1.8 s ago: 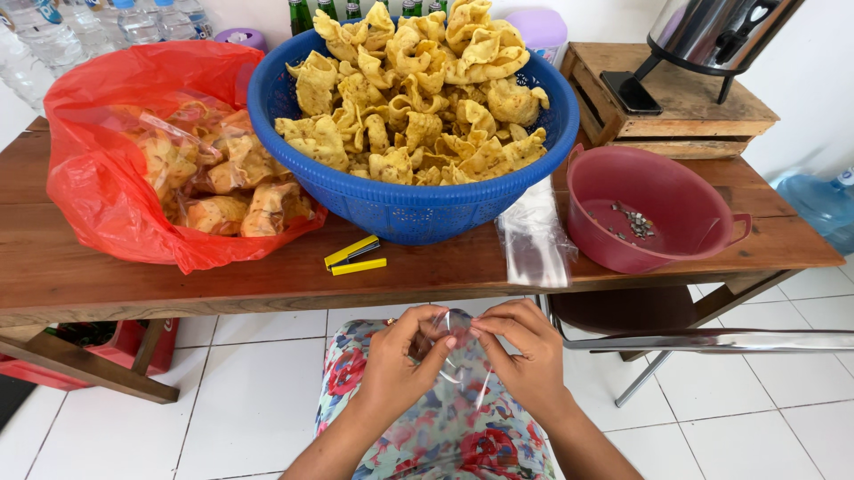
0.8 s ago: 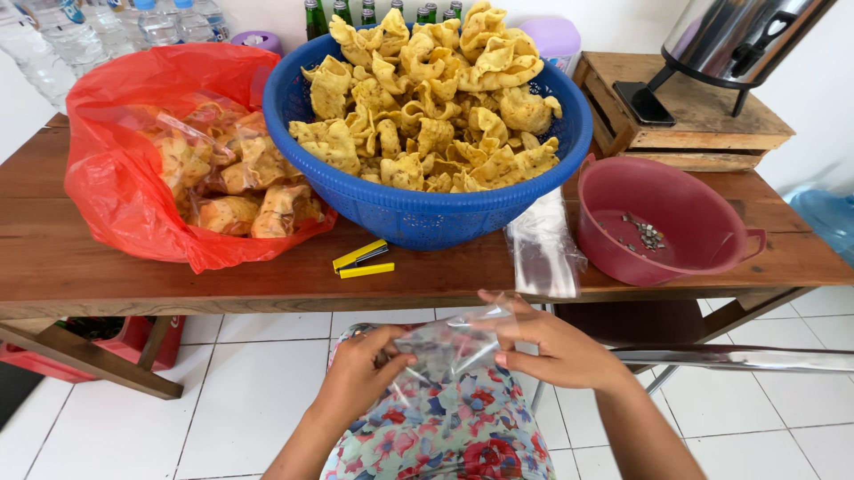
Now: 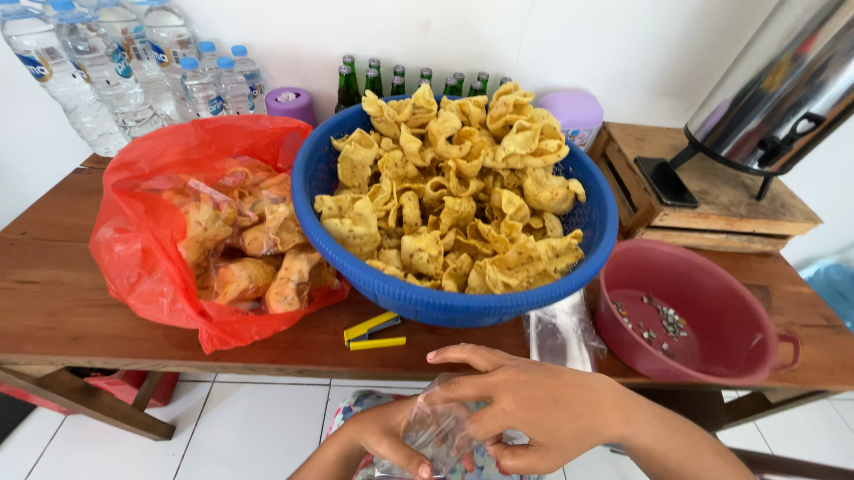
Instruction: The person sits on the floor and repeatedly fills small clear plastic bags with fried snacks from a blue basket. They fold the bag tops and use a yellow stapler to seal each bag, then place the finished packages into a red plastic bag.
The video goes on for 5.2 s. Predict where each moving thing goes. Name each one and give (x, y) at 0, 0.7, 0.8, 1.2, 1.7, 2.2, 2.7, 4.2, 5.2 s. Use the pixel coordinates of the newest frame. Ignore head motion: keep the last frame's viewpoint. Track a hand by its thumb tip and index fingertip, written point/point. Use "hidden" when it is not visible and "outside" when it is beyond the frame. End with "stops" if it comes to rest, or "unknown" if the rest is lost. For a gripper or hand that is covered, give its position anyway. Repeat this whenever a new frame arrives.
small clear plastic bag: (434, 429) (419, 379) (419, 380) (419, 378) (406, 376) (405, 379) (389, 404) outside outside
curled yellow fried cracker: (508, 211) (516, 209) (523, 191) (508, 197) (459, 322) (420, 359) (377, 384) outside outside
left hand: (422, 476)/(473, 420) (418, 418)/(426, 369) (418, 421)/(424, 369) (423, 428)/(422, 366) (424, 408)/(393, 350) (419, 397)/(387, 349) (398, 410)/(361, 374) outside (383, 476)/outside
right hand: (497, 461)/(486, 454) (506, 198)/(514, 182) (525, 179)/(525, 170) (527, 190)/(521, 168) (453, 304)/(440, 285) (424, 341)/(407, 318) (375, 378)/(373, 358) outside/(363, 475) outside/(395, 472)

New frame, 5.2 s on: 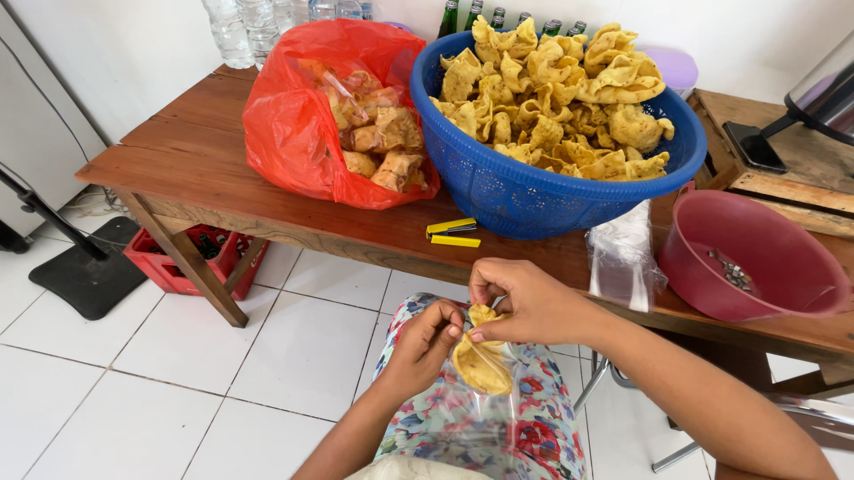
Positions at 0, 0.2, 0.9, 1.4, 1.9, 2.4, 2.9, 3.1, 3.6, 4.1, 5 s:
small clear plastic bag: (478, 393) (474, 400) (488, 432) (477, 424) (464, 411) (471, 411) (470, 399) (476, 403) (489, 413) (460, 404) (461, 402)
curled yellow fried cracker: (480, 357) (477, 357) (487, 407) (475, 392) (463, 372) (467, 376) (468, 363) (470, 370) (487, 392) (474, 388) (475, 390)
left hand: (459, 328)/(458, 331) (458, 328)/(458, 326) (464, 397)/(465, 380) (457, 371)/(449, 367) (440, 341)/(437, 341) (447, 351)/(435, 353) (433, 334)/(425, 338) (439, 336)/(428, 339) (453, 343)/(443, 342) (457, 326)/(450, 326) (495, 316)/(492, 312)
right hand: (474, 337)/(482, 304) (467, 336)/(489, 309) (476, 378)/(508, 354) (484, 368)/(474, 351) (483, 362)/(489, 350) (480, 372)/(488, 359) (496, 354)/(501, 352) (500, 353)/(506, 355) (515, 358)/(521, 362) (513, 384)/(532, 377) (520, 383)/(504, 346)

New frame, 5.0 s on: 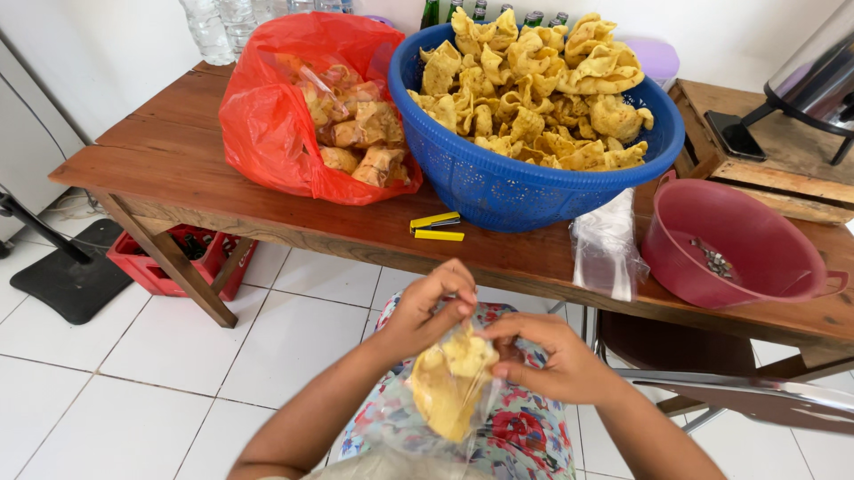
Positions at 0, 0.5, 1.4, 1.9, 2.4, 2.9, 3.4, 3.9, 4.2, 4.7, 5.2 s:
small clear plastic bag: (438, 393) (453, 345) (466, 373) (483, 274) (435, 271) (431, 277) (461, 307) (471, 269) (457, 287) (456, 311) (457, 323)
curled yellow fried cracker: (451, 381) (464, 332) (477, 357) (491, 266) (444, 284) (435, 285) (462, 307) (469, 270) (455, 288) (457, 308) (455, 319)
left hand: (470, 306)/(468, 303) (513, 283)/(520, 271) (529, 306)/(518, 287) (477, 234)/(488, 205) (397, 265)/(413, 239) (430, 281)/(428, 255) (463, 312)/(445, 285) (471, 329)/(464, 292) (451, 322)/(458, 313) (465, 359)/(468, 353) (464, 356)/(464, 350)
right hand: (496, 373)/(480, 337) (515, 330)/(499, 314) (531, 341)/(511, 316) (540, 280)/(532, 265) (471, 333)/(481, 300) (461, 351)/(463, 321) (479, 338)/(479, 306) (481, 305)/(485, 281) (467, 320)/(466, 286) (463, 336)/(467, 315) (471, 348)/(469, 325)

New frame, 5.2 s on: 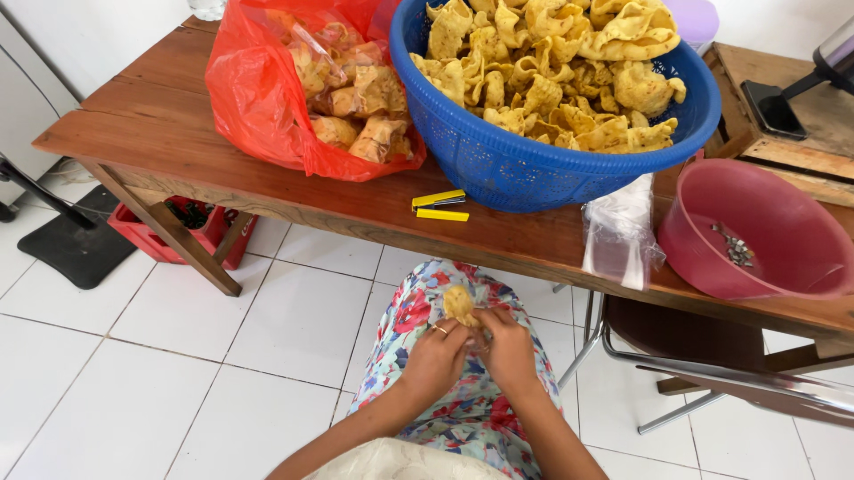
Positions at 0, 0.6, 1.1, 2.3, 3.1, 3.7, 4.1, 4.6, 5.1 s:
small clear plastic bag: (460, 309) (463, 315) (467, 324) (486, 299) (478, 328) (484, 281) (450, 246) (450, 251) (453, 256)
curled yellow fried cracker: (459, 305) (463, 311) (461, 331) (471, 311) (454, 344) (470, 296) (445, 266) stops
left hand: (466, 344)/(467, 339) (456, 340)/(446, 343) (449, 355)/(465, 288) (442, 314)/(456, 279) (450, 336)/(471, 302) (464, 333)/(482, 278) (445, 287)/(446, 238) (448, 266)/(448, 232) (447, 261)/(448, 237)
right hand: (474, 335)/(474, 312) (475, 334)/(474, 325) (496, 303)/(489, 299) (542, 250)/(538, 265) (535, 270)/(529, 270) (518, 293)/(521, 294) (593, 79)/(580, 74) (584, 120)/(575, 114) (541, 118)/(526, 102)

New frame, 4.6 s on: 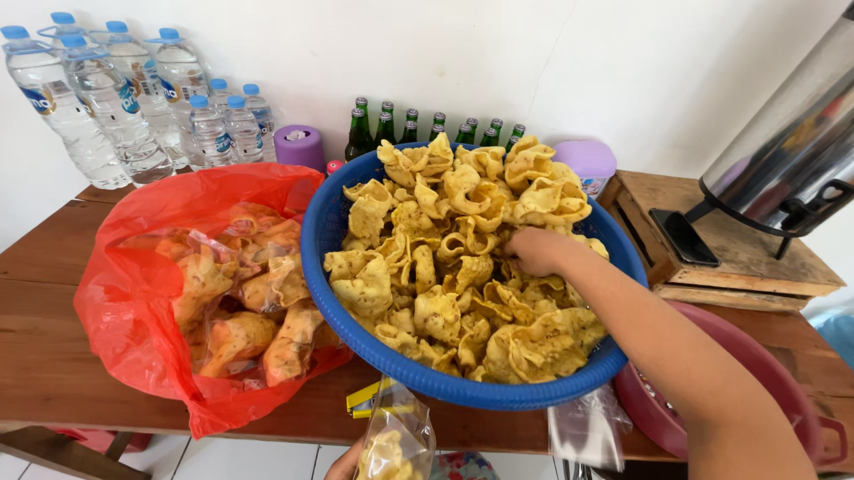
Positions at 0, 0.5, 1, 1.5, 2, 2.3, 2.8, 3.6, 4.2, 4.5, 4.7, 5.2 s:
small clear plastic bag: (396, 437) (402, 437) (398, 437) (380, 418) (384, 452) outside outside outside outside outside outside outside
curled yellow fried cracker: (388, 459) (392, 454) (391, 456) (378, 446) outside outside outside outside outside outside outside outside
flat yellow fried cracker: (472, 272) (458, 278) (460, 250) (484, 244) (455, 316) (394, 464) outside outside outside outside outside outside
left hand: (394, 467)/(393, 406) (393, 452)/(394, 405) (388, 457)/(390, 416) (380, 473)/(374, 423) outside/(373, 447) outside/(367, 468) outside/(354, 470) outside outside outside outside outside
right hand: (517, 264)/(507, 255) (474, 284)/(456, 268) (486, 245)/(470, 218) (505, 238)/(492, 208) (493, 300)/(468, 253) (460, 435)/(431, 392) outside/(434, 468) outside/(427, 474) outside outside outside outside

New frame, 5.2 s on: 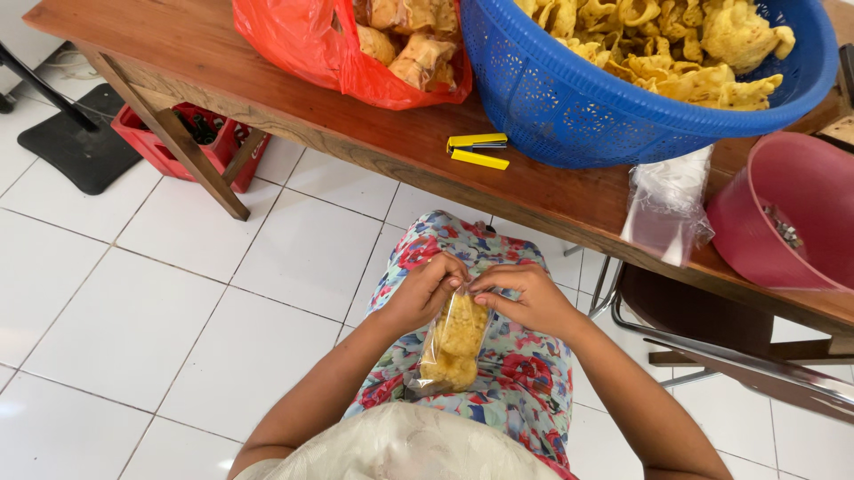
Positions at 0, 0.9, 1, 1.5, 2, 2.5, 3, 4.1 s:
small clear plastic bag: (452, 343) (459, 282) (454, 287) (451, 317) (464, 304) (465, 308) (457, 321) (460, 331)
curled yellow fried cracker: (448, 368) (446, 312) (444, 313) (436, 341) (448, 328) (455, 336) (448, 348) (446, 349)
flat yellow fried cracker: (459, 327) (466, 265) (462, 271) (461, 302) (472, 287) (471, 289) (463, 304) (471, 321)
left hand: (458, 277)/(456, 277) (474, 293)/(477, 236) (473, 285)/(478, 237) (444, 274)/(471, 264) (448, 321)/(458, 309) (454, 314)/(464, 285) (447, 327)/(460, 300) (474, 292)/(472, 288)
right hand: (480, 303)/(475, 295) (467, 232)/(472, 235) (463, 233)/(464, 238) (480, 290)/(491, 277) (499, 283)/(497, 258) (482, 296)/(485, 268) (474, 318)/(476, 289) (489, 302)/(487, 292)

